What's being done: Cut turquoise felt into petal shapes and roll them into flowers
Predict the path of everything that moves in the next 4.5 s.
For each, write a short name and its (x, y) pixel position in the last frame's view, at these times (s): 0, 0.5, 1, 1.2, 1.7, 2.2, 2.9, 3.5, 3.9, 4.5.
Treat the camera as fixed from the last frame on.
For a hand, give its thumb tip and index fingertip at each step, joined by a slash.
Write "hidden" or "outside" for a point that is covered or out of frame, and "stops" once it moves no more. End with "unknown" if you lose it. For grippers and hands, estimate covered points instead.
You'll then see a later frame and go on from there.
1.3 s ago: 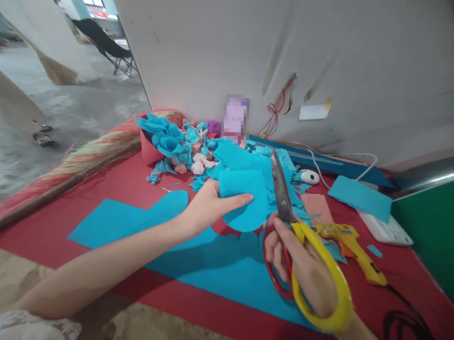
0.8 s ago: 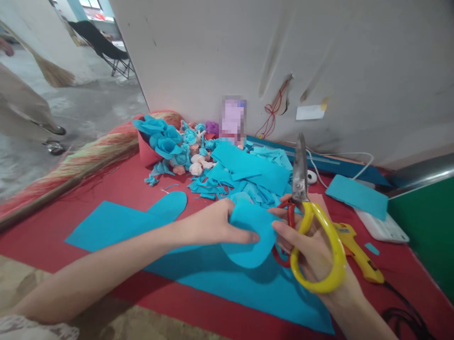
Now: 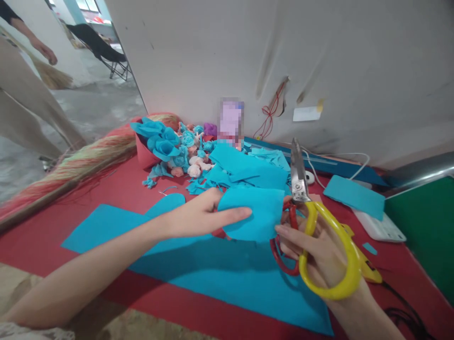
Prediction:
scissors with red and yellow handles: (303, 206) (296, 208) (285, 224) (283, 225) (312, 208) (304, 212) (311, 207) (311, 213) (310, 217) (309, 225)
layered turquoise felt petal cutout: (252, 213) (239, 171) (230, 165) (230, 164) (243, 190) (262, 232) (269, 229) (251, 183) (231, 167) (233, 170)
left hand: (250, 213)/(224, 221) (223, 166)/(212, 184) (215, 163)/(208, 176) (217, 164)/(209, 178) (240, 199)/(224, 213) (241, 225)/(240, 240) (248, 191)/(251, 225) (243, 187)/(223, 208) (225, 175)/(215, 189) (226, 172)/(214, 191)
right hand: (276, 222)/(284, 204) (287, 229)/(273, 218) (287, 230)/(258, 244) (284, 232)/(262, 252) (287, 215)/(287, 223) (286, 208)/(282, 207) (283, 213)/(281, 197) (296, 211)/(287, 219) unknown

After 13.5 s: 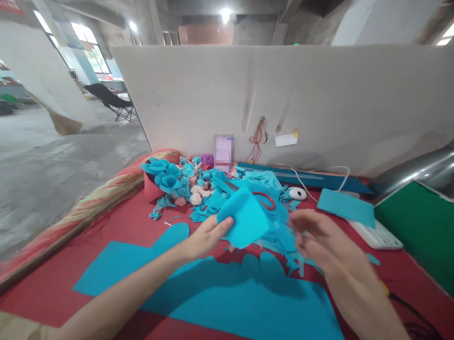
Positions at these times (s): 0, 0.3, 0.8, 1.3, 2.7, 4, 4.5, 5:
layered turquoise felt petal cutout: (244, 218) (254, 234) (255, 240) (252, 256) (266, 267) (176, 226) (170, 246) (169, 246)
left hand: (233, 218)/(231, 248) (245, 241)/(236, 252) (247, 240)/(230, 257) (250, 257)/(255, 257) (249, 256)/(258, 252) (146, 267)/(156, 249) (142, 273)/(148, 275) (143, 276)/(151, 277)

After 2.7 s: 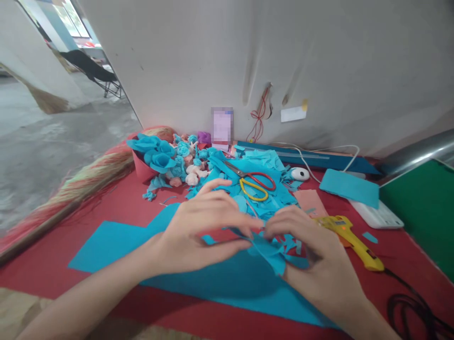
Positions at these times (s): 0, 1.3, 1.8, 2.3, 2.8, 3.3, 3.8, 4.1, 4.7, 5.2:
layered turquoise felt petal cutout: (267, 251) (169, 207) (163, 226) (162, 226) (163, 229) (163, 228) (163, 227) (164, 228) stops
long turquoise felt strip: (199, 279) (199, 279) (195, 272) (194, 272) (194, 275) (193, 272) (191, 271) (191, 274) (190, 272) (196, 269)
left hand: (248, 240)/(259, 236) (142, 246)/(152, 229) (137, 251)/(143, 253) (138, 255)/(146, 255) (136, 258)/(145, 254) (137, 256)/(155, 256) (140, 249)/(155, 250) (146, 249)/(163, 253) (147, 243)/(166, 236) (166, 242)/(177, 241)
right hand: (275, 246)/(267, 248) (172, 201)/(175, 200) (164, 216)/(168, 213) (162, 218)/(166, 215) (162, 218)/(164, 214) unknown

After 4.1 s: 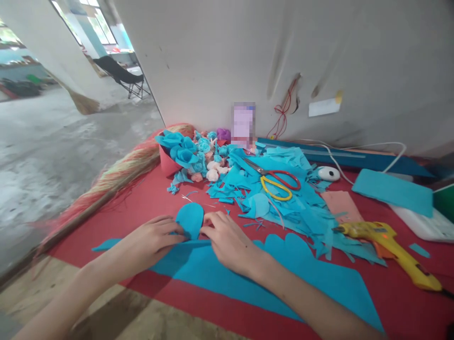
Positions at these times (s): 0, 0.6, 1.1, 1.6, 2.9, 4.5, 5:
scissors with red and yellow handles: (267, 175) (267, 175) (267, 175) (267, 175) (268, 173) hidden (290, 187)
long turquoise felt strip: (219, 267) (218, 266) (228, 266) stops
rectangular turquoise felt sheet: (270, 165) (270, 165) (270, 165) (270, 165) hidden (320, 200) (315, 182)
left hand: (173, 238)/(188, 244) (174, 233)/(190, 229) (191, 234)/(201, 234) (188, 234)/(199, 236) unknown
right hand: (214, 237)/(200, 236) (219, 228)/(204, 218) (264, 169)/(265, 169) (272, 163)/(273, 159) (268, 177)/(269, 170) (357, 159)/(341, 154) unknown

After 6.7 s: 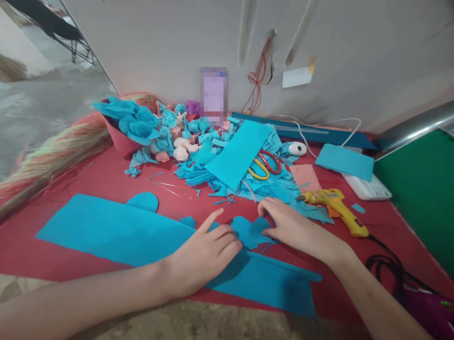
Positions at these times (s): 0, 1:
small stack of turquoise felt petals: (262, 230) (243, 233)
left hand: (231, 248)/(237, 249) (234, 263)/(239, 257)
right hand: (267, 229)/(261, 221) (246, 225)/(243, 224)

